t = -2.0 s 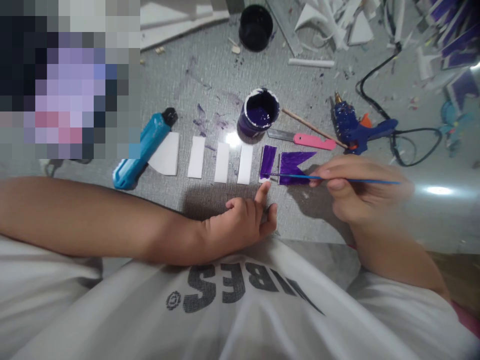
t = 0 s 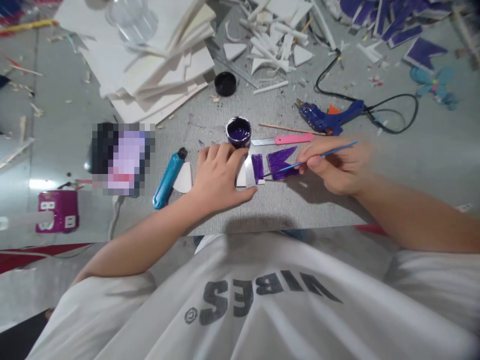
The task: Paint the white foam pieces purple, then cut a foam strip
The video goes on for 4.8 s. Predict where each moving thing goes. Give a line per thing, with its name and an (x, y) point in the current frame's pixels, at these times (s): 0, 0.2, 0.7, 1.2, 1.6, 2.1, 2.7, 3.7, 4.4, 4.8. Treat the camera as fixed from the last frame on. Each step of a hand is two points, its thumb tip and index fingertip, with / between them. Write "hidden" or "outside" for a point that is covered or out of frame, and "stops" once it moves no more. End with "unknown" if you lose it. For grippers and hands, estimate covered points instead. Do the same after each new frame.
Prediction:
blue paintbrush: (312, 159) (312, 160) (310, 164) (311, 167) (309, 169) (309, 169) (309, 171) (315, 169) (315, 160) (314, 161)
right hand: (304, 164)/(295, 164) (303, 163)/(296, 165) (300, 168)/(293, 169) (300, 171)/(294, 172) (297, 172)/(292, 175) (297, 173)/(294, 176) (296, 175)/(295, 179) (302, 168)/(298, 174) (305, 161)/(298, 165) (304, 163)/(297, 167)

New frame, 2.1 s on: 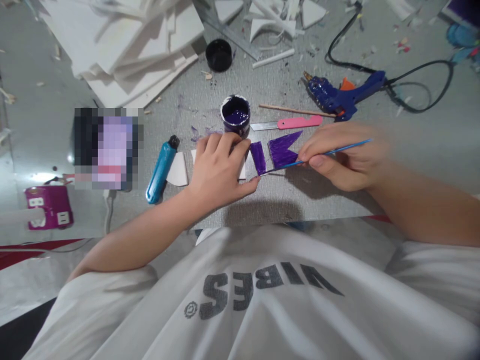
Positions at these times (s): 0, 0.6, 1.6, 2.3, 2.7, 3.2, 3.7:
blue paintbrush: (317, 157) (317, 159) (323, 157) (323, 146) (322, 147) (320, 152) (327, 148)
right hand: (302, 162)/(298, 166) (301, 164)/(299, 169) (308, 156)/(304, 163) (311, 148)/(303, 153) (311, 150)/(302, 154) (308, 157)/(299, 160) (313, 151)/(302, 155)

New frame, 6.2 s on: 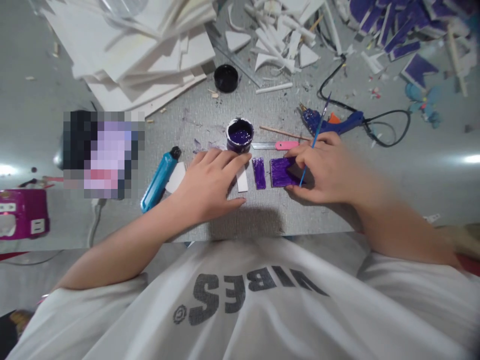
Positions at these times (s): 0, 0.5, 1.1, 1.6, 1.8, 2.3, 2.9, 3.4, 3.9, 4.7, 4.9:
blue paintbrush: (316, 138) (321, 137) (352, 120) (343, 114) (349, 155) (301, 142) (275, 140) (315, 132) (303, 159) (297, 160) (301, 160)
purple notched foam piece: (283, 172) (290, 172) (293, 173) (288, 174) stops
left hand: (241, 193)/(248, 157) (242, 188)/(246, 158) (250, 191)/(252, 175) (267, 236)/(264, 198) (260, 221)/(265, 197) (249, 212)/(262, 201) (251, 211)/(257, 203) (247, 208)/(258, 201) (246, 209)/(257, 203) (254, 210)/(257, 202) (254, 210)/(258, 202)
right hand: (288, 182)/(295, 172) (295, 180)/(298, 170) (301, 167)/(323, 163) (330, 178)/(319, 145) (332, 171)/(310, 152) (304, 152)/(281, 145) (269, 144)/(254, 144) (330, 127)/(301, 132) (286, 159)/(286, 164) (282, 159)/(283, 166) (286, 158)/(286, 165)

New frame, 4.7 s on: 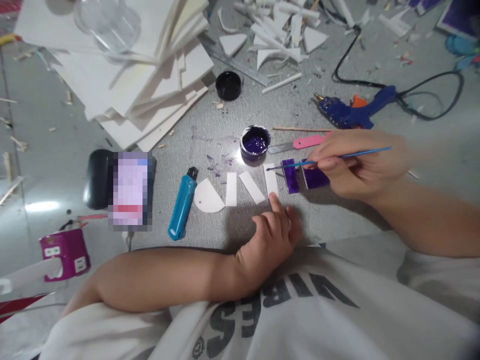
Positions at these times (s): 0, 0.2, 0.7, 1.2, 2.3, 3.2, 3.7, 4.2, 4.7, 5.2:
blue paintbrush: (329, 159) (336, 158) (332, 169) (341, 169) (341, 164) (337, 175) (333, 159) (328, 161) (333, 155) (338, 154)
right hand: (310, 161)/(311, 168) (316, 159)/(315, 167) (311, 173)/(308, 176) (324, 172)/(321, 182) (320, 169)/(317, 176) (322, 179)/(316, 183) (322, 158)/(310, 163) (314, 161)/(307, 168) (315, 158)/(307, 164) (318, 157)/(310, 164)

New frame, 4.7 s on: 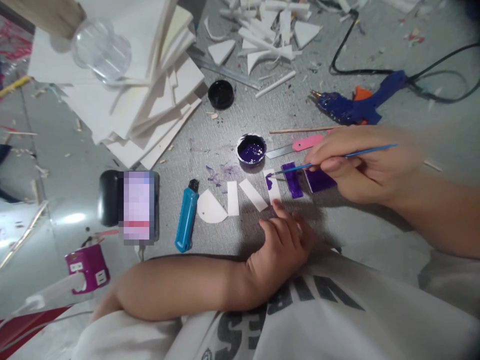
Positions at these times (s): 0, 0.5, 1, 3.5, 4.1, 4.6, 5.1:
blue paintbrush: (334, 160) (339, 158) (338, 156) hidden hidden (335, 151) (328, 159)

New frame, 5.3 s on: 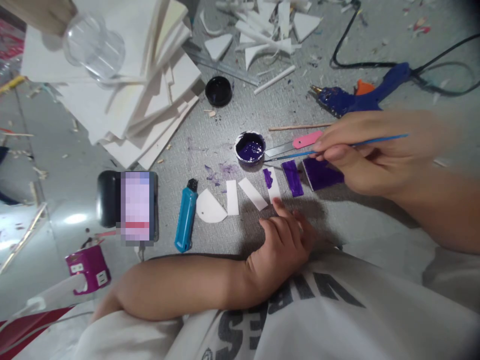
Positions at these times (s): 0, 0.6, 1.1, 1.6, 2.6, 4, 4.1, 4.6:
blue paintbrush: (335, 149) (347, 151) (340, 158) (341, 153) (337, 155) (355, 137) (340, 150) (341, 148)
right hand: (314, 152)/(310, 162) (320, 153)/(318, 164) (321, 155)/(318, 165) (320, 152)/(315, 163) (318, 155)/(320, 167) (324, 137)/(322, 149) (317, 149)/(318, 156) (318, 146)/(317, 155)

